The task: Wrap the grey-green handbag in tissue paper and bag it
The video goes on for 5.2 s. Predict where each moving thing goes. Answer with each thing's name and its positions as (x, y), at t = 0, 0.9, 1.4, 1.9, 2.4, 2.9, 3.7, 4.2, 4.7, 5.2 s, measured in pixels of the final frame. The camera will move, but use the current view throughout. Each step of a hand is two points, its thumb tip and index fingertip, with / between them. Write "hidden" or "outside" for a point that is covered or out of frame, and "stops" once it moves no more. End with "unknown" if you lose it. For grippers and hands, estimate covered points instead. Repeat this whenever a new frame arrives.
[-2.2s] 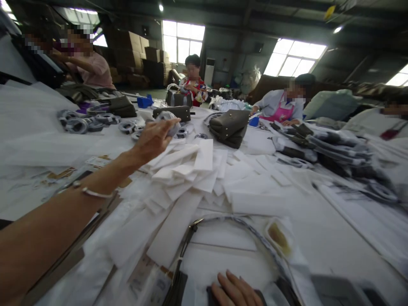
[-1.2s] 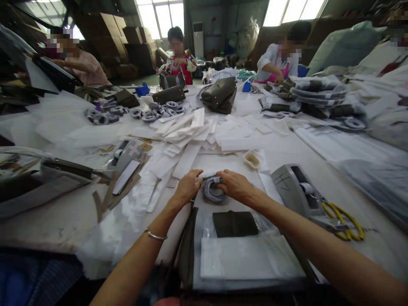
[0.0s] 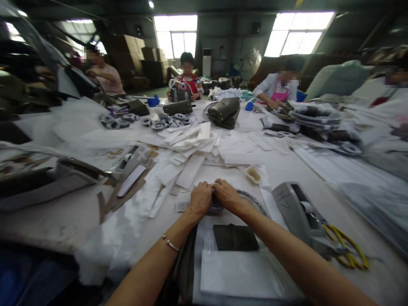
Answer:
white and brown cardboard strip: hidden hidden hidden hidden (149, 202) (160, 198) (176, 205) (181, 208) stops
left hand: (207, 192)/(210, 191) (212, 192)/(212, 192) (211, 193)/(212, 192) (133, 192)/(136, 190) (141, 184)/(140, 182) (154, 205)/(155, 201) (181, 203)/(182, 197) (181, 204)/(185, 200) stops
right hand: (215, 190)/(213, 190) (216, 191)/(217, 194) (218, 192)/(216, 193) (217, 192)/(216, 192) (217, 192)/(214, 192) (215, 192)/(215, 192) (169, 201)/(171, 192) (172, 201)/(173, 194) (175, 200)/(174, 194) (176, 200)/(175, 195)

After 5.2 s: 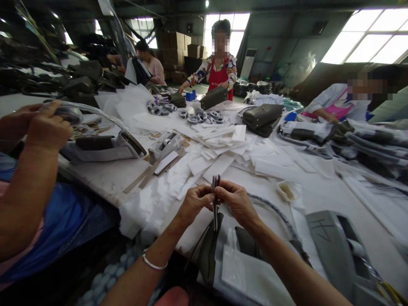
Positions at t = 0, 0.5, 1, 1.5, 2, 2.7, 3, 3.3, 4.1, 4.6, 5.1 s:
coiled grey wrapped strap: hidden (239, 204) (239, 204) (239, 204) (239, 204) (238, 205) (246, 207) (251, 208) (247, 206) stops
white and brown cardboard strip: (218, 199) (221, 191) (241, 195) (259, 211) (262, 215) (255, 221) (249, 210) (250, 207) (246, 185) (244, 185) (243, 199)
white and brown cardboard strip: (214, 197) (187, 180) (184, 185) stops
white and brown cardboard strip: (215, 207) (206, 203) (194, 227) (192, 231) (181, 198) (168, 159) stops
left hand: (217, 195)/(218, 195) (190, 172)/(191, 174) (187, 211)/(201, 207) (186, 219)/(192, 220) (175, 171)/(177, 160) (234, 196)/(235, 191) (240, 197)/(240, 193) (243, 197)/(244, 192) (250, 188)/(244, 192) (248, 189)/(244, 194) (246, 210)/(244, 201)
right hand: (214, 189)/(211, 185) (224, 181)/(228, 187) (236, 189)/(238, 184) (256, 208)/(253, 199) (267, 216)/(264, 212) (254, 219)/(247, 218) (253, 205)/(246, 204) (253, 199)/(246, 198) (252, 202)/(241, 195) (245, 195)/(247, 197) (245, 201)/(249, 202)

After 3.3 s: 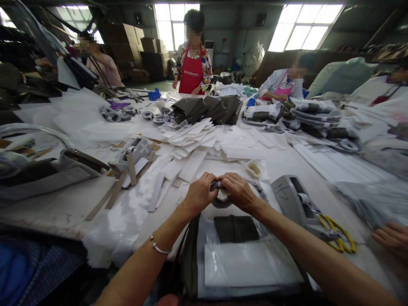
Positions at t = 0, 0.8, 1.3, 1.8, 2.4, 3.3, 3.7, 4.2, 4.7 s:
white and brown cardboard strip: (222, 194) (214, 174) (215, 175) (216, 188) (218, 189) (212, 186) stops
left hand: (215, 186)/(216, 181) (220, 176)/(216, 181) (218, 177)/(217, 183) (220, 197)/(217, 190) (218, 191)/(216, 186) (211, 190)/(212, 185) stops
right hand: (223, 186)/(218, 186) (222, 189)/(211, 185) (216, 184)/(219, 185) (218, 189)/(221, 190) (223, 194)/(216, 191) (214, 185)/(212, 185) (214, 180)/(213, 182) (214, 180)/(213, 184) (215, 184)/(214, 187)

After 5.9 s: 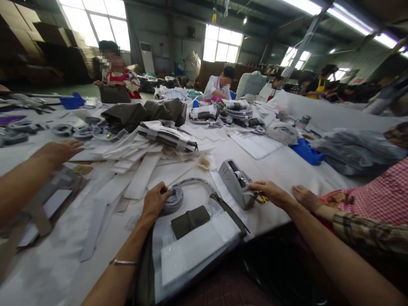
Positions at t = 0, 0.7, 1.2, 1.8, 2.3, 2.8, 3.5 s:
left hand: (169, 191)/(167, 193) (170, 192)/(167, 193) (169, 193)/(168, 194) (168, 195)/(169, 193) (167, 196)/(167, 193) (155, 192)/(157, 190) (171, 190)/(172, 186)
right hand: (248, 186)/(248, 190) (264, 207)/(265, 209) (162, 192)/(168, 181) (168, 192)/(173, 191) (171, 193)/(173, 187) (171, 196)/(170, 188) (231, 256)/(222, 262)

